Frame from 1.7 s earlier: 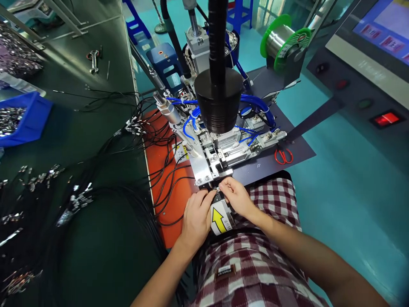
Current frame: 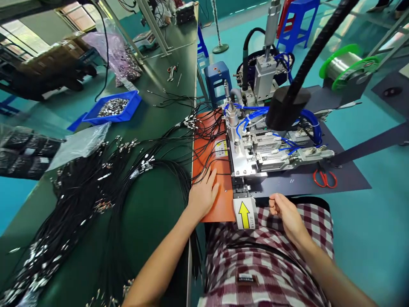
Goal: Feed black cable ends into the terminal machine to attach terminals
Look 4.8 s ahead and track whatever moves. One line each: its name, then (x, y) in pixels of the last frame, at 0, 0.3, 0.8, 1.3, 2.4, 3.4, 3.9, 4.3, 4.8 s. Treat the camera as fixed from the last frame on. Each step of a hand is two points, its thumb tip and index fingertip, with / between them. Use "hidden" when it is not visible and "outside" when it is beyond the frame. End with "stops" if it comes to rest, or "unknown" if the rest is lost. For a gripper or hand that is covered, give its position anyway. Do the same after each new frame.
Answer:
black cable: hidden hidden (197, 194) (206, 203) (205, 208) stops
left hand: (218, 185)/(217, 171) (200, 210)/(208, 212) (194, 192)/(199, 193) (229, 213)/(232, 205) (246, 202)/(249, 206) (248, 201)/(249, 201) stops
right hand: (275, 194)/(271, 199) (290, 195)/(286, 200) (257, 206)/(250, 210) (253, 208)/(252, 208) (255, 200)/(253, 204) (249, 205)/(248, 210) (253, 203)/(251, 203) stops

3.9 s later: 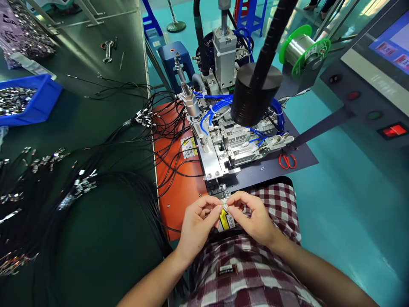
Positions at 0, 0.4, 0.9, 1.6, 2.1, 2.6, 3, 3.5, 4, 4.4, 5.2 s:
black cable: (173, 229) (173, 229) (172, 228) (172, 222) (171, 218) (172, 218) (172, 218) (172, 219) (173, 218) stops
left hand: (224, 205)/(222, 207) (225, 205)/(223, 208) (224, 204)/(223, 205) (221, 202)/(221, 202) (210, 197)/(221, 188) (211, 196)/(220, 187) (211, 197)/(220, 187) (211, 199)/(220, 187) (212, 199)/(220, 187) (212, 200)/(221, 188) (211, 196)/(220, 189)
right hand: (229, 206)/(227, 206) (227, 204)/(226, 206) (228, 202)/(229, 207) (231, 192)/(233, 197) (227, 184)/(230, 189) stops

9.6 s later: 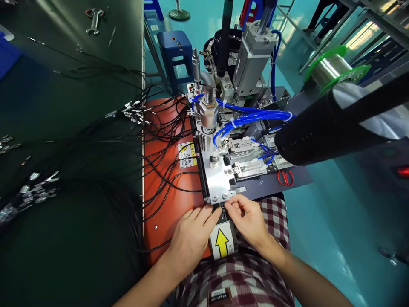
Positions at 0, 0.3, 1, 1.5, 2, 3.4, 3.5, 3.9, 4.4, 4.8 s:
black cable: (158, 246) (158, 250) (162, 249) (164, 246) (168, 249) (174, 248) (174, 249) (174, 248) (160, 249) (160, 249)
left hand: (207, 219)/(220, 209) (208, 219)/(220, 209) (205, 221)/(220, 209) (206, 221)/(220, 209) (205, 224)/(220, 209) (211, 222)/(222, 208) (210, 221)/(221, 208) (211, 222)/(221, 208) (196, 239)/(200, 216) (194, 239)/(197, 215)
right hand: (228, 203)/(227, 207) (232, 205)/(229, 208) (228, 211)/(229, 218) (230, 204)/(232, 211) (230, 202)/(231, 209) (230, 205)/(231, 209) (230, 203)/(230, 209) (228, 201)/(229, 208) (229, 201)/(229, 208) (243, 197)/(235, 203)

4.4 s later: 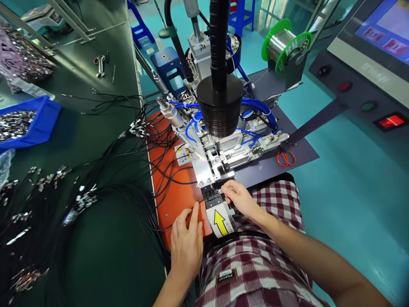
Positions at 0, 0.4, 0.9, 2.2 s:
left hand: (198, 221)/(198, 202) (197, 221)/(196, 201) (195, 216)/(196, 197) (133, 127)/(128, 122)
right hand: (221, 186)/(224, 192) (233, 181)/(230, 188) (242, 189)/(241, 194) unknown

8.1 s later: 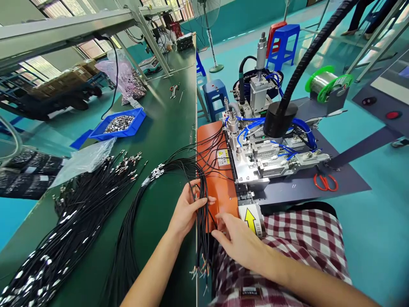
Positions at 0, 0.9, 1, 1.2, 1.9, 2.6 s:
black cable: (208, 209) (211, 187) (211, 184) (211, 189) (210, 186) (210, 191)
bunch of black cables with metal plugs: (138, 195) (138, 195) (138, 195) (138, 195) (141, 188) (159, 174)
curved bunch of black cables: (201, 192) (197, 180) (202, 172) (194, 176) (195, 180) (195, 180)
left hand: (208, 197)/(201, 181) (200, 194)/(203, 180) (202, 190)/(209, 179) (196, 192)/(197, 180) (159, 173)/(153, 166) (246, 209)/(251, 213)
right hand: (216, 232)/(215, 226) (246, 199)/(246, 205) (249, 205)/(247, 209) (261, 215)/(254, 211) (264, 217)/(256, 214) (262, 212)/(259, 208)

